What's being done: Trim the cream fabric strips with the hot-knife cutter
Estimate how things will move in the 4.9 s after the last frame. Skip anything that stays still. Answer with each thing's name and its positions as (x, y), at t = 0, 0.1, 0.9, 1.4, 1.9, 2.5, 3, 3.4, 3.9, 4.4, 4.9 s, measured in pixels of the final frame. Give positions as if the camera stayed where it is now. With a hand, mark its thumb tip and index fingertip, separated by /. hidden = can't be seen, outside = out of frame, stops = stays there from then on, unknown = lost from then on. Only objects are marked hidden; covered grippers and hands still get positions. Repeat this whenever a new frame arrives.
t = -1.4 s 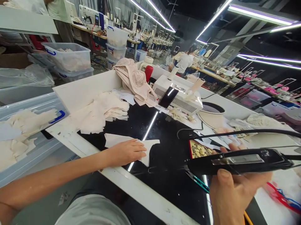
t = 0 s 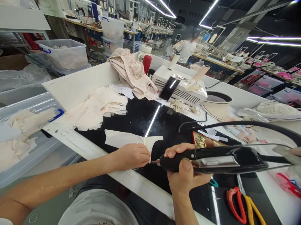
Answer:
left hand: (150, 161)/(148, 163) (150, 161)/(148, 163) (151, 155)/(151, 158) (149, 157)/(150, 161) (150, 158)/(151, 160) (151, 156)/(150, 159) (151, 156)/(149, 158) (150, 156)/(148, 158) (150, 156)/(148, 158) (150, 156)/(149, 157) (148, 153)/(149, 155)
right hand: (181, 153)/(206, 141) (180, 153)/(205, 141) (178, 153)/(203, 141) (179, 154)/(203, 142) (179, 153)/(202, 142) (179, 152)/(202, 142) (178, 152)/(201, 142) (181, 152)/(206, 143) (178, 151)/(202, 141) (177, 152)/(201, 142) (177, 151)/(199, 141)

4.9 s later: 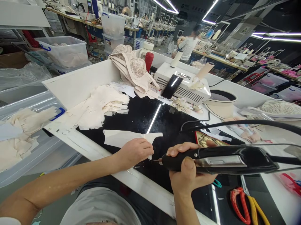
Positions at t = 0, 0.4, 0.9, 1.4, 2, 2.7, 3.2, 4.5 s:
black hot-knife cutter: (217, 160) (214, 159) (213, 158) (213, 159) (215, 159) (214, 158) (214, 156) (213, 168)
left hand: (150, 153)/(151, 154) (151, 153)/(151, 155) (150, 153)/(151, 155) (146, 155)/(152, 160) (145, 155)/(150, 158) (145, 154)/(150, 158) (146, 154)/(150, 158) (139, 158)/(147, 164)
right hand: (182, 152)/(206, 142) (181, 151)/(206, 141) (180, 149)/(205, 140) (181, 150)/(205, 142) (181, 150)/(205, 141) (183, 149)/(207, 141) (182, 148)/(206, 139) (182, 161)/(205, 147)

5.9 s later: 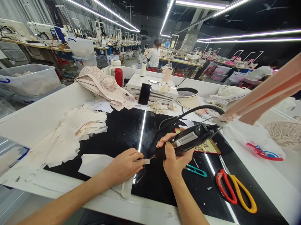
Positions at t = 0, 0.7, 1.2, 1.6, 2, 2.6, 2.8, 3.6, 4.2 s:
black hot-knife cutter: (185, 141) (186, 141) (186, 141) (188, 144) (187, 146) (176, 141) (175, 141) (181, 146) (181, 148)
left hand: (141, 166)/(147, 162) (141, 166)/(147, 162) (141, 166)/(147, 162) (141, 165)/(147, 162) (135, 163)/(140, 164) stops
right hand: (164, 140)/(180, 131) (165, 140)/(181, 131) (166, 141)/(180, 131) (166, 143)/(181, 133) (165, 145)/(182, 135) (158, 140)/(173, 131) (156, 140)/(171, 131) (163, 145)/(178, 134) (162, 146)/(176, 135)

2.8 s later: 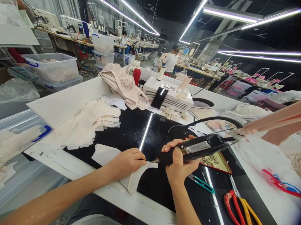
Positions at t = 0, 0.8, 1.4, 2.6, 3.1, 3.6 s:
black hot-knife cutter: (194, 149) (201, 155) (200, 157) (209, 173) (208, 177) (207, 178)
cream fabric piece: (123, 167) (123, 166) (123, 167) (123, 160) stops
left hand: (142, 163)/(146, 165) (141, 161)/(147, 164) (141, 162)/(146, 164) (132, 167)/(142, 168) (133, 166)/(142, 169) (143, 195)/(149, 173)
right hand: (174, 145)/(190, 138) (182, 150)/(198, 142) (180, 151)/(196, 144) (179, 162)/(203, 157) (177, 166)/(203, 161) (177, 167)/(199, 160)

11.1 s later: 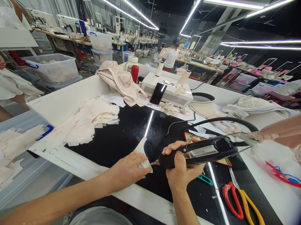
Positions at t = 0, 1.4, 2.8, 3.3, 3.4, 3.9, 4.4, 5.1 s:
black hot-knife cutter: (197, 153) (191, 151) (189, 151) (191, 151) (190, 151) (187, 147) (185, 145) (183, 149)
cream fabric piece: (134, 167) (134, 174) (132, 173) (132, 173) (132, 173) (133, 173) (133, 174) (135, 169)
left hand: (142, 172)/(151, 170) (141, 174)/(146, 165) (138, 175)/(145, 166) (136, 175)/(145, 167) (136, 175)/(146, 167) (136, 176)/(145, 168) (138, 175)/(145, 167) (134, 151)/(144, 155)
right hand: (175, 148)/(192, 141) (169, 146)/(186, 140) (168, 147)/(185, 140) (169, 147)/(187, 140) (169, 145)/(186, 138) (167, 143)/(183, 137) (165, 140)/(180, 135) (164, 144)/(179, 138)

